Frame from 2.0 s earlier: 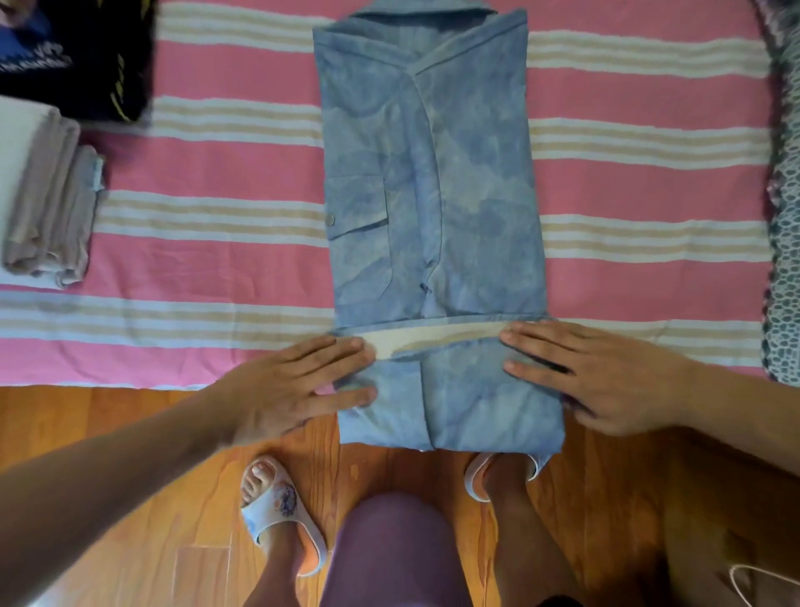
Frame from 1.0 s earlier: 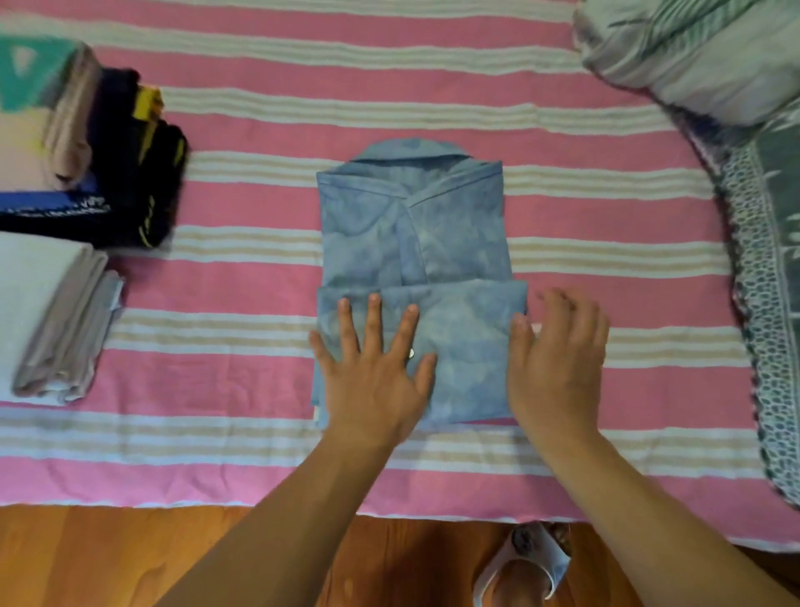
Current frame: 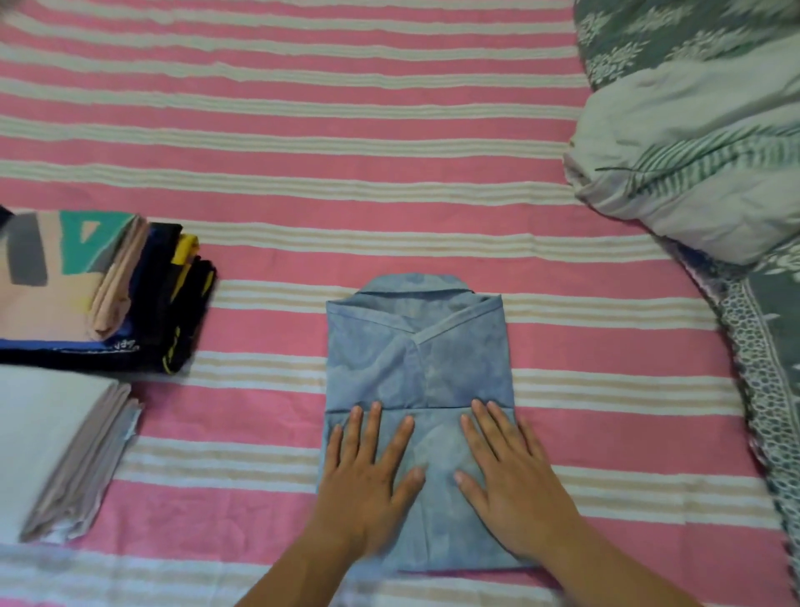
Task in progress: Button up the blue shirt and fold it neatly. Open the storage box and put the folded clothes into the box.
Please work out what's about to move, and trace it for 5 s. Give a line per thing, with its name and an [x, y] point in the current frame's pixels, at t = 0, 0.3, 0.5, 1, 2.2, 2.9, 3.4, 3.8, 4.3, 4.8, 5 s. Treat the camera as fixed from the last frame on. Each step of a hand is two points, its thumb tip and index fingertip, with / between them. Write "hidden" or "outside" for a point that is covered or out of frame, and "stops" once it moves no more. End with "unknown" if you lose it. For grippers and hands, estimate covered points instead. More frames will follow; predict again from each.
light blue button-up shirt: [422, 419] [419, 417] [418, 399] [419, 406] [428, 500] [424, 521] [430, 514] [311, 520] [274, 463] [298, 460] [320, 461]
left hand: [418, 470]/[409, 422] [369, 402]/[379, 383] [362, 317]/[351, 276] [371, 328]/[354, 305] [368, 579]/[392, 515] [447, 548]/[434, 479] [352, 482]/[324, 496] [205, 488]/[179, 506] [220, 547]/[208, 526] [288, 467]/[292, 414] [311, 478]/[317, 427]
right hand: [460, 475]/[473, 422] [469, 381]/[469, 345] [446, 323]/[453, 254] [430, 337]/[438, 295] [485, 541]/[482, 476] [450, 471]/[463, 426] [510, 476]/[546, 469] [379, 461]/[381, 476] [323, 390]/[336, 382] [314, 465]/[347, 407] [323, 482]/[359, 433]

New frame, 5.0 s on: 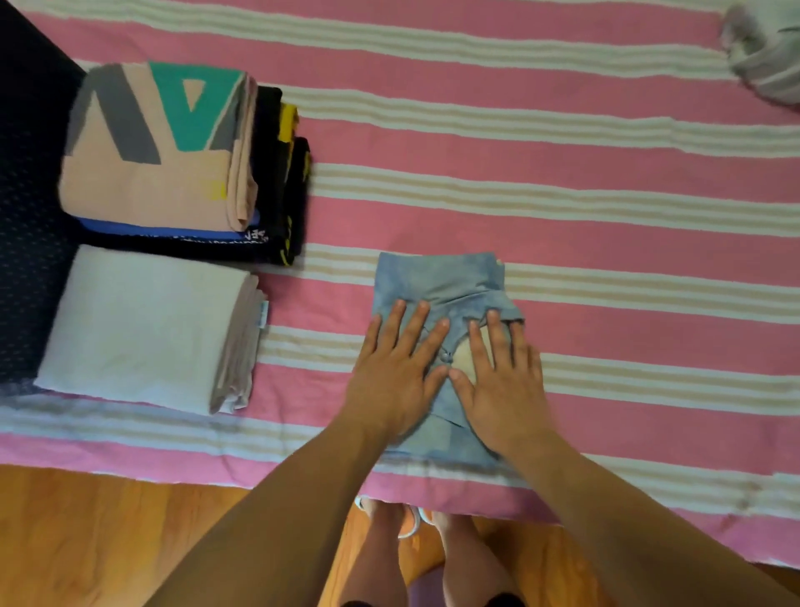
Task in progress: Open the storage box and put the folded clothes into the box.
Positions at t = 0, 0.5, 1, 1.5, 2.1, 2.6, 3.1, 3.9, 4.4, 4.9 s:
left hand: [443, 367]/[440, 322] outside unknown
right hand: [455, 371]/[478, 329] [266, 315]/[269, 331] unknown

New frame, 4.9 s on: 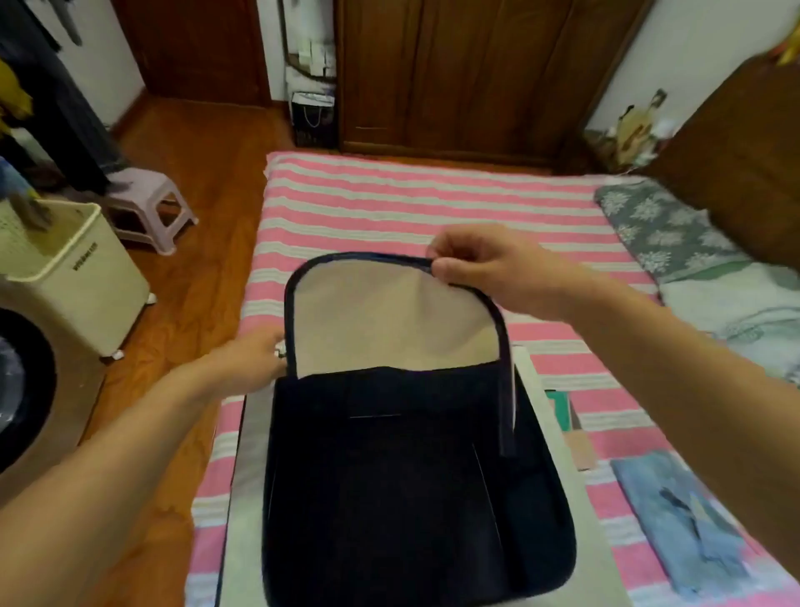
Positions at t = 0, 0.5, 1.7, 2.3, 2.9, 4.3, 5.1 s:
stack of folded white clothes: [598, 549] [598, 549] [598, 549] [598, 549] [587, 532] outside [414, 486]
gray zippered storage box lid with navy trim: [394, 315] [405, 262] [397, 342] stops
left hand: [310, 364]/[316, 341] [303, 290]/[301, 302] [477, 427]/[494, 424] [611, 594]/[568, 581] [580, 550]/[545, 529] outside/[778, 502] [403, 474]/[383, 443]
right hand: [428, 266]/[427, 275] [513, 260]/[535, 233] [606, 425]/[601, 421] [669, 574]/[654, 565] [602, 519]/[600, 484] outside [428, 479]/[423, 452]

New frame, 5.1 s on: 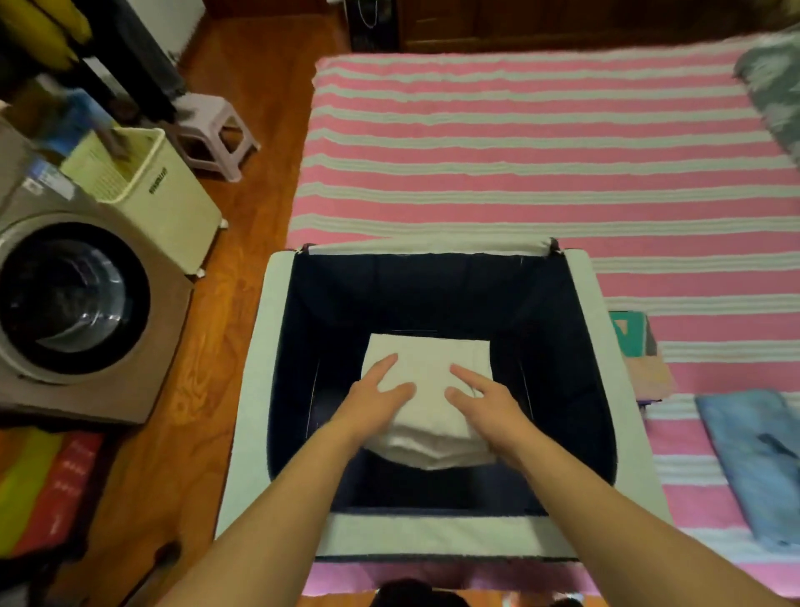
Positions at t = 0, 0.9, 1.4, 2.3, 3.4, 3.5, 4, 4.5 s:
stack of folded white clothes: [428, 394] [380, 399] [370, 403] [350, 408] stops
folded peach shirt with teal and gray print: [638, 357] [638, 357] [638, 357] [638, 357] [610, 359] [608, 359] [622, 365] [633, 363]
left hand: [417, 381]/[402, 351] [366, 383]/[349, 354] [366, 381]/[336, 360] outside/[776, 340] [642, 383]/[615, 372] [637, 384]/[609, 372] [648, 402]/[616, 385] [605, 384]/[603, 371]
right hand: [445, 389]/[444, 363] [398, 403]/[407, 363] [380, 390]/[393, 356] [780, 391]/[769, 350] [627, 344]/[603, 335] [624, 336]/[602, 330] [650, 343]/[647, 312] [672, 369]/[658, 334]

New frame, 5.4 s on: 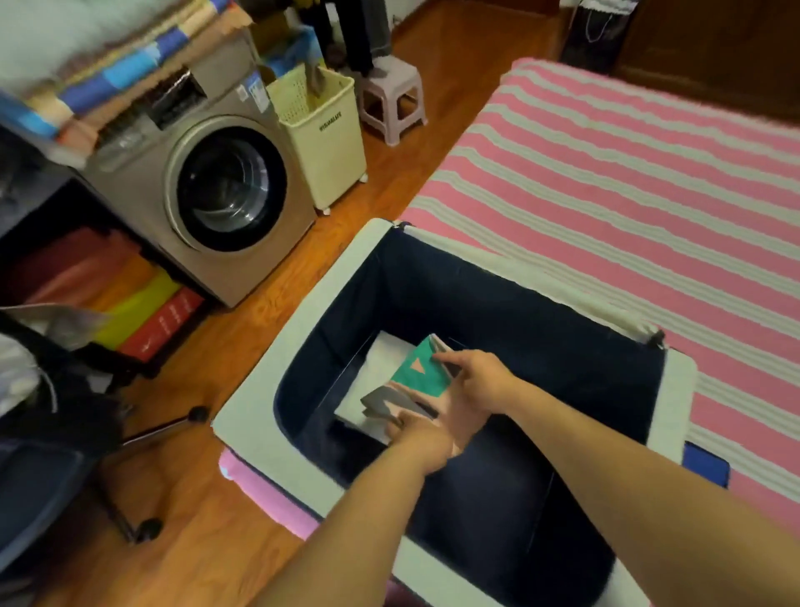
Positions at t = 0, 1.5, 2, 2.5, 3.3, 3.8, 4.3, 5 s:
folded peach shirt with teal and gray print: [428, 390] [383, 388] [390, 390] stops
stack of folded blue and black clothes: [706, 467] [706, 467] [706, 467] [690, 504] [703, 523] [690, 510] [683, 505] outside
left hand: [450, 431]/[404, 410] [402, 437]/[383, 380] [779, 474]/outside [651, 492]/[623, 446] [672, 529]/[657, 479] [660, 515]/[658, 473] [666, 513]/[650, 469] outside
right hand: [460, 383]/[432, 361] [397, 381]/[383, 356] outside [730, 542]/[764, 505] [736, 537]/[761, 504] [719, 535]/[729, 494] [715, 526]/[722, 488] outside

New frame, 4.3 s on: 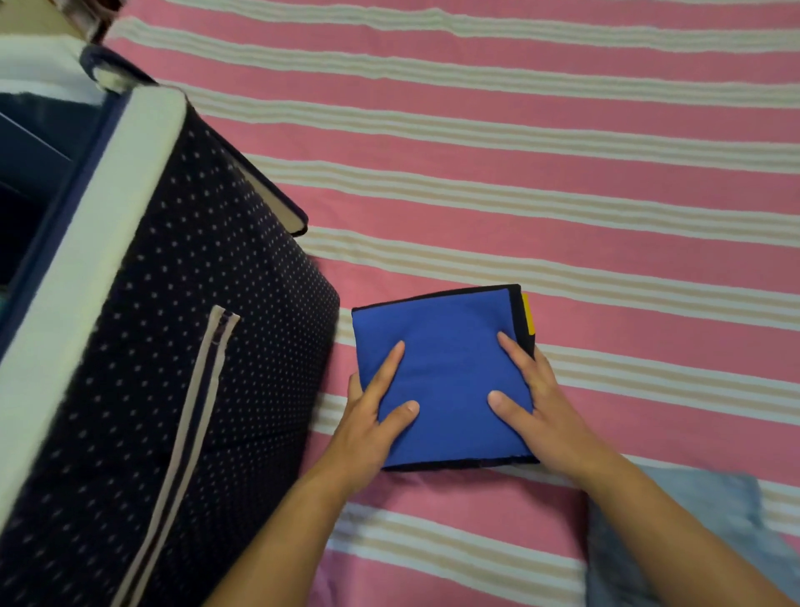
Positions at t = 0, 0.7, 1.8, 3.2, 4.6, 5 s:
light blue button-up shirt: [700, 532] [700, 532] [700, 532] [700, 532] outside outside
stack of folded blue and black clothes: [444, 378] hidden [145, 371] outside hidden hidden

